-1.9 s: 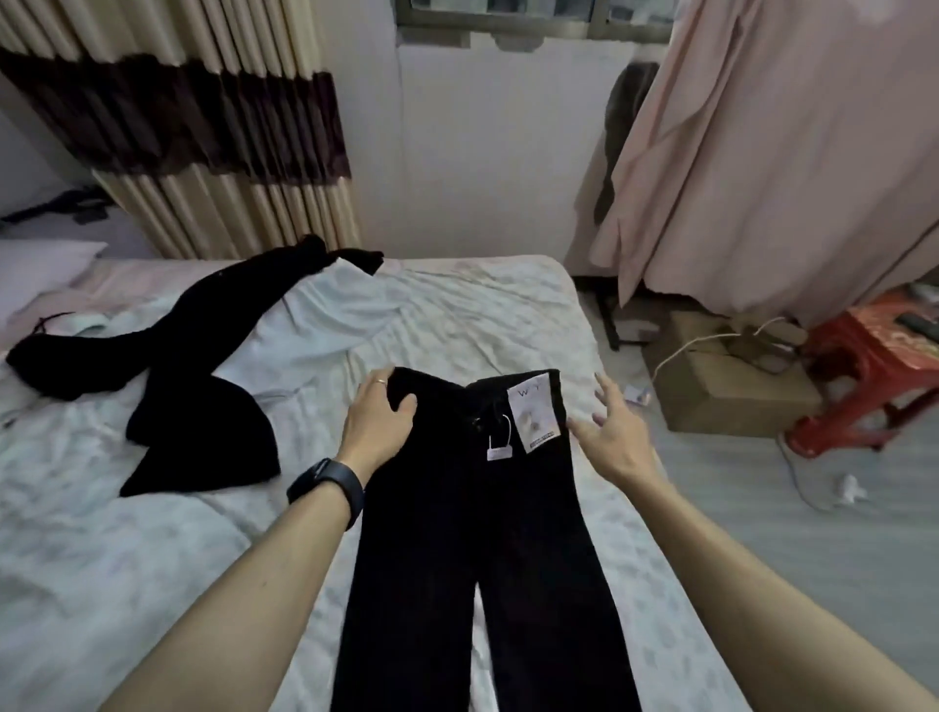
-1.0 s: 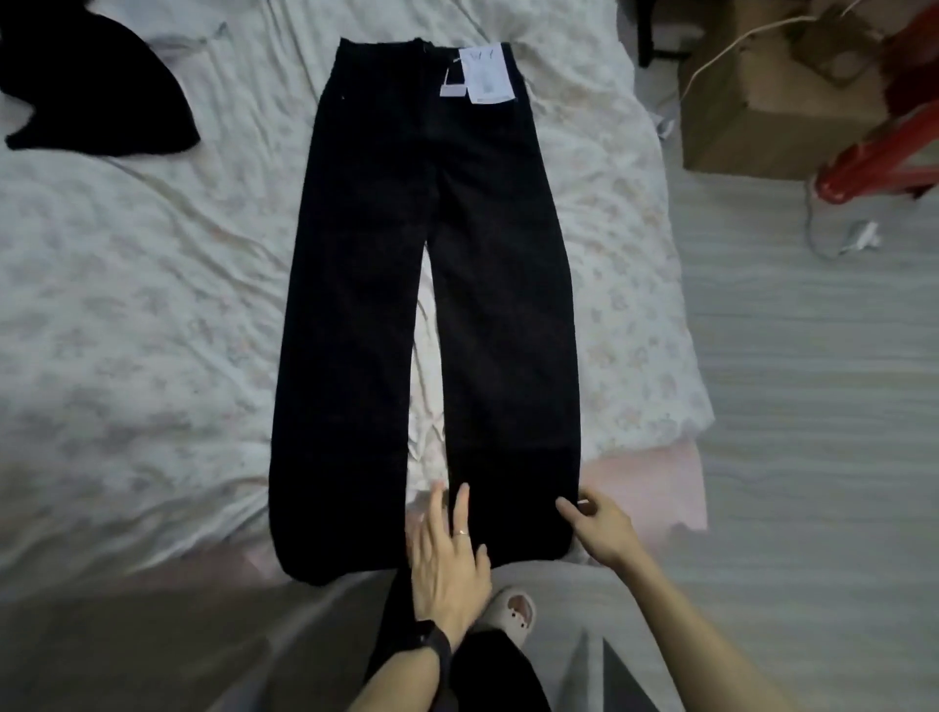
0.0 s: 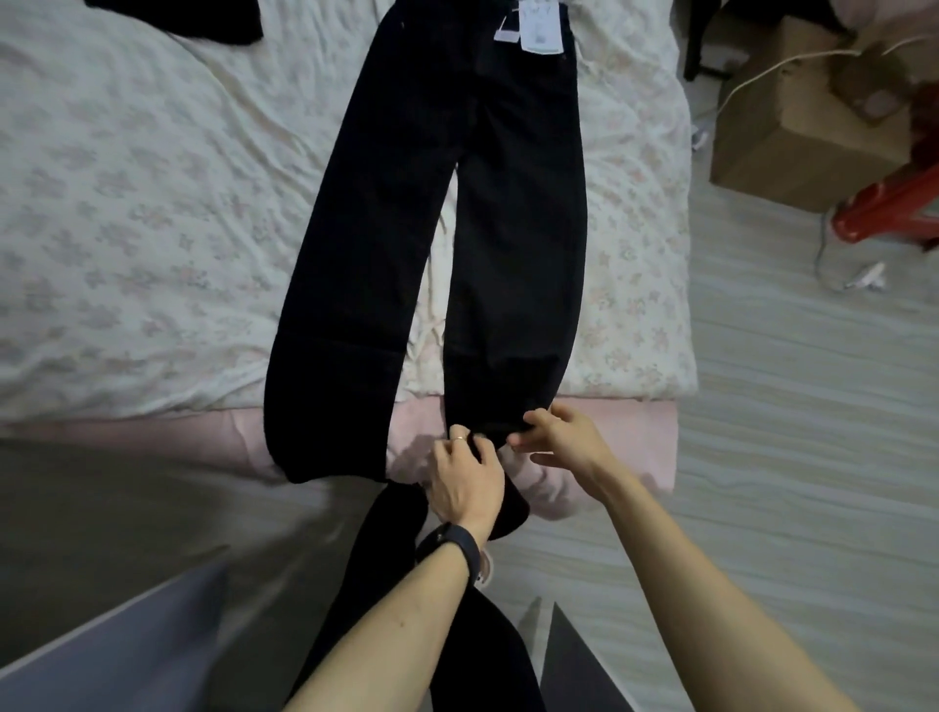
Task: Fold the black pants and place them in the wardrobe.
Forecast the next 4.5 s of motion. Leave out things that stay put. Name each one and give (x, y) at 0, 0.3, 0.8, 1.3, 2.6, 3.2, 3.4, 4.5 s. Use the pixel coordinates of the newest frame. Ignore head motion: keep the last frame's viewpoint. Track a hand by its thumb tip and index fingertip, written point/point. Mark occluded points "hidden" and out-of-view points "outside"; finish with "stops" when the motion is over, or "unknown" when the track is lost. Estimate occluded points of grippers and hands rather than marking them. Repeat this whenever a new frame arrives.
black pants: (477, 191) (467, 168) (416, 197) (413, 212) (398, 285) (410, 232) (426, 222) (435, 219)
left hand: (479, 438)/(471, 436) (463, 463)/(457, 469) (276, 454)/(278, 455) (269, 426)/(270, 434) (276, 464)/(272, 465) (324, 265)/(321, 244) (370, 199)/(363, 177) (396, 78)/(389, 90)
right hand: (531, 417)/(525, 423) (517, 408)/(513, 422) (299, 373)/(313, 389) (286, 370)/(292, 375) (376, 471)/(381, 473) (389, 251)/(419, 245) (433, 178)/(461, 180) outside

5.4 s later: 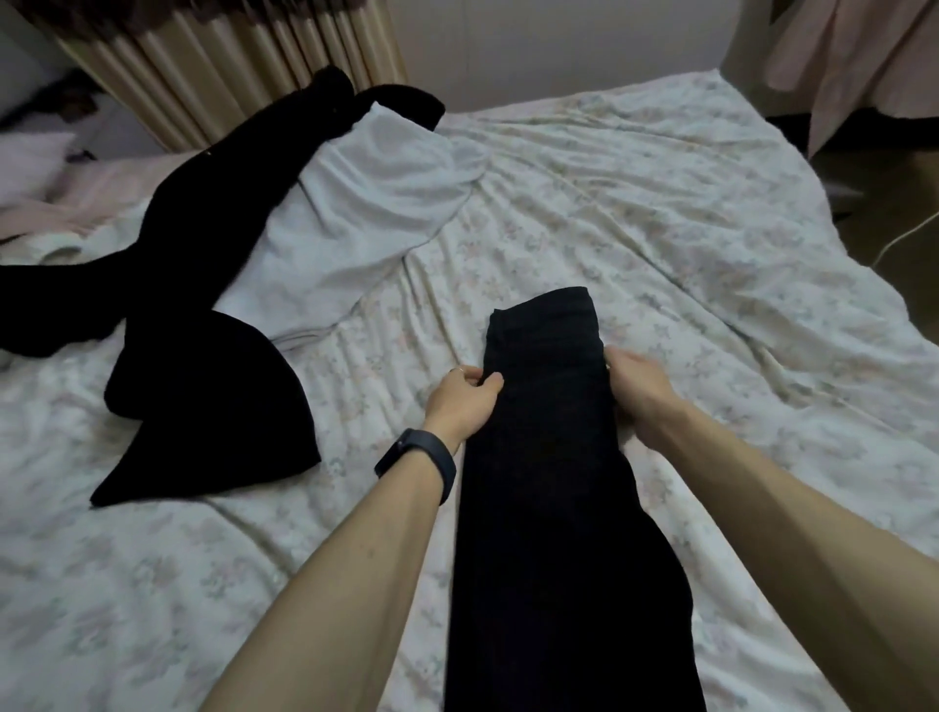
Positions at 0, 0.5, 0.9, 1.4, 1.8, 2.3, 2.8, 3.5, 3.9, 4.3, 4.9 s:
black pants: (558, 536) (565, 514) (569, 558) (576, 615) (581, 635) (607, 677) outside outside outside outside outside
left hand: (500, 368)/(482, 372) (462, 349)/(456, 352) (494, 401)/(474, 399) (495, 493)/(484, 489) (504, 493)/(474, 487) (511, 568)/(470, 560) outside outside outside outside outside
right hand: (602, 355)/(605, 368) (599, 304)/(603, 307) (669, 505)/(685, 550) (654, 543)/(654, 563) (699, 568)/(693, 576) (718, 671)/(728, 663) outside outside outside outside outside

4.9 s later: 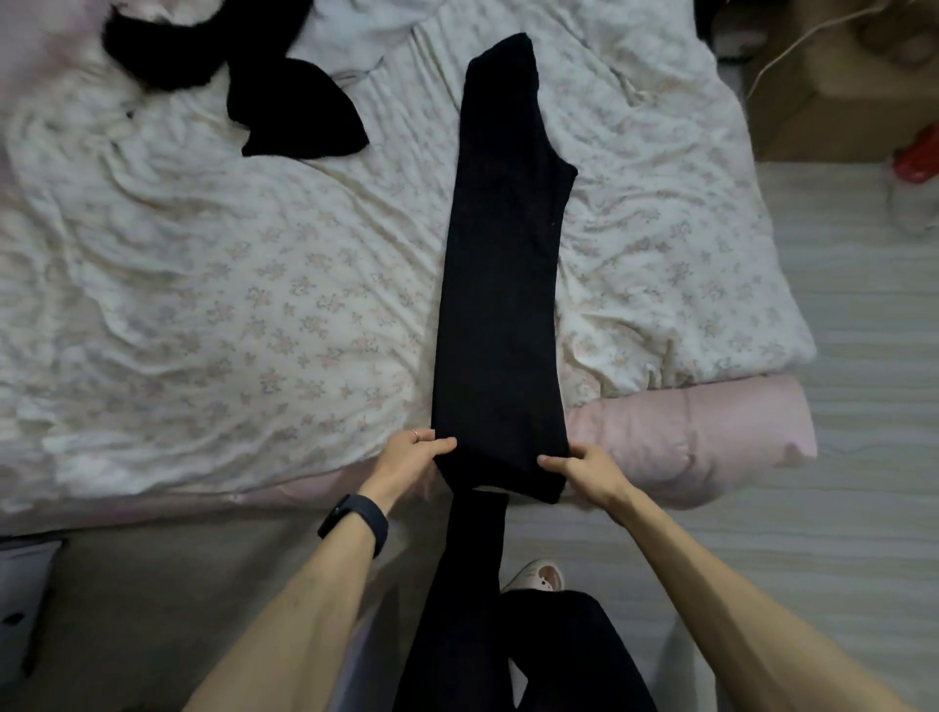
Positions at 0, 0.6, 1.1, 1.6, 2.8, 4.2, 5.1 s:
black pants: (502, 264) (508, 329) (511, 302) (512, 275) (479, 111) (508, 135) (506, 170)
left hand: (456, 440)/(435, 433) (421, 498)/(406, 516) (431, 513)/(451, 508) (462, 509)/(465, 451) (441, 65)/(431, 51) (482, 67)/(465, 37) (473, 244)/(465, 230)
right hand: (541, 463)/(539, 454) (560, 484)/(564, 485) (607, 511)/(610, 528) (596, 487)/(609, 450) (557, 56)/(557, 59) (540, 28)/(544, 29) (525, 253)/(541, 230)

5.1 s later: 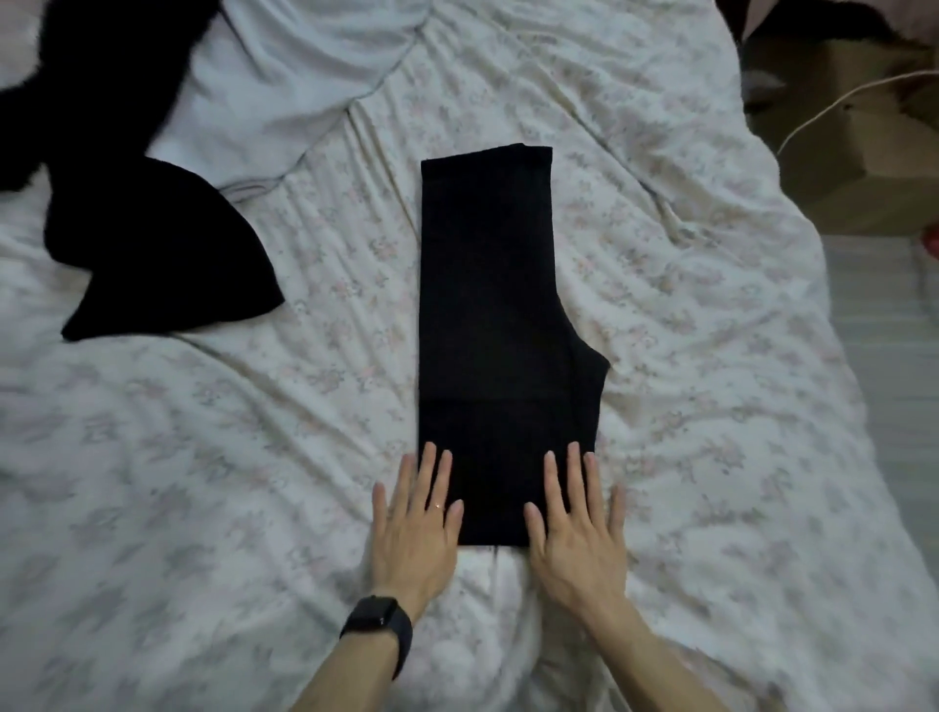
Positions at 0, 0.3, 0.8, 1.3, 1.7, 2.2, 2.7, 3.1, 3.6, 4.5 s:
black pants: (499, 360) (501, 360) (500, 367) (502, 459) outside outside (528, 614) (525, 569) (521, 558) (551, 577)
left hand: (452, 497)/(438, 454) (438, 504)/(413, 495) (433, 510)/(423, 512) (418, 614)/(405, 603) outside outside (417, 515)/(417, 524) (473, 479)/(451, 434) (513, 476)/(510, 428) (501, 493)/(479, 470)
right hand: (534, 507)/(556, 459) (562, 517)/(586, 500) (562, 528)/(558, 570) (598, 628)/(629, 624) outside outside (575, 478)/(582, 488) (567, 466)/(599, 433) (535, 536)/(556, 484) (648, 644)/(678, 652)

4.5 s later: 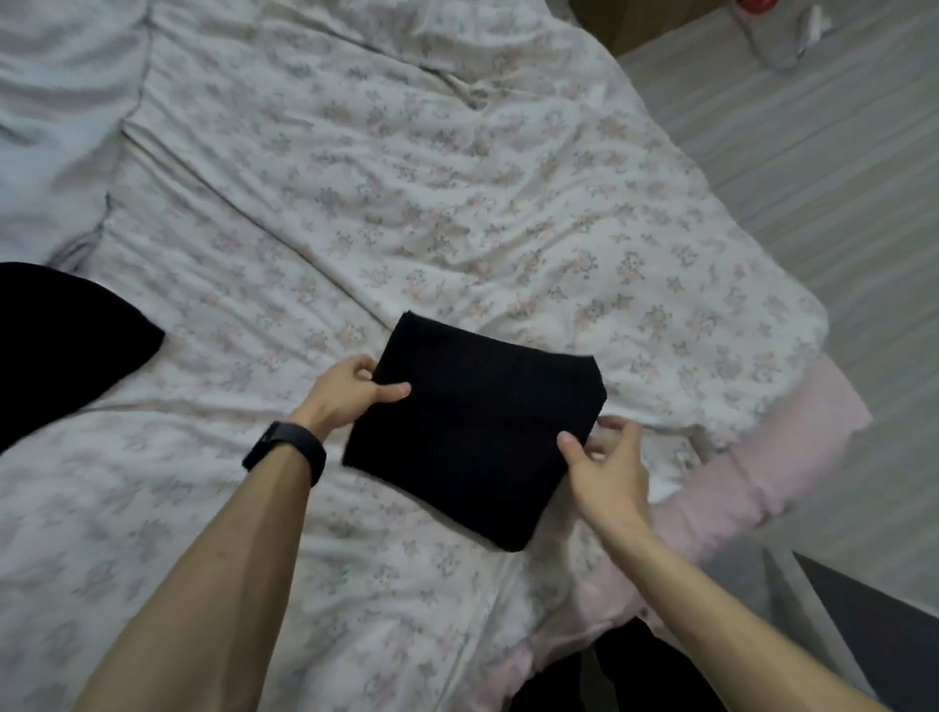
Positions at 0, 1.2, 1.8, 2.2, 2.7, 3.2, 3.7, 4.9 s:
black pants: (477, 423) (483, 400) hidden hidden hidden hidden hidden hidden
left hand: (411, 383)/(391, 377) (419, 457)/(379, 401) unknown
right hand: (564, 428)/(591, 422) (599, 396)/(570, 317) unknown

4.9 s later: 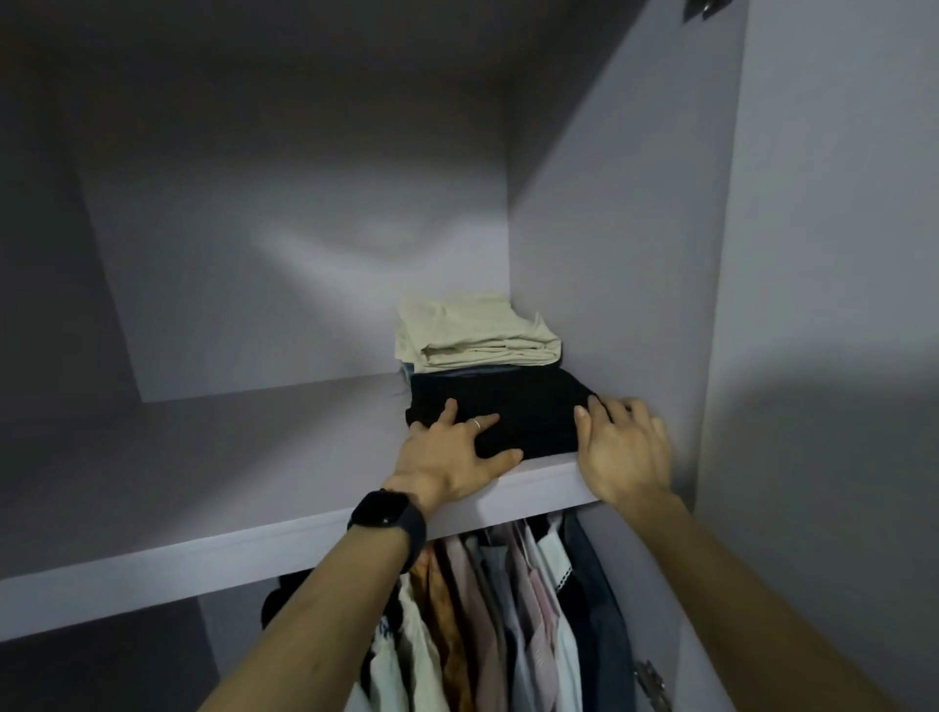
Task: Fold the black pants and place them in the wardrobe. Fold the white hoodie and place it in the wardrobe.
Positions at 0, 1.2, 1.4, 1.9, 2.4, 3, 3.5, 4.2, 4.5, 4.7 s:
black pants: (506, 408) (452, 453) hidden hidden hidden hidden hidden hidden hidden hidden
left hand: (520, 452)/(496, 414) outside outside unknown
right hand: (588, 408)/(594, 425) outside outside unknown

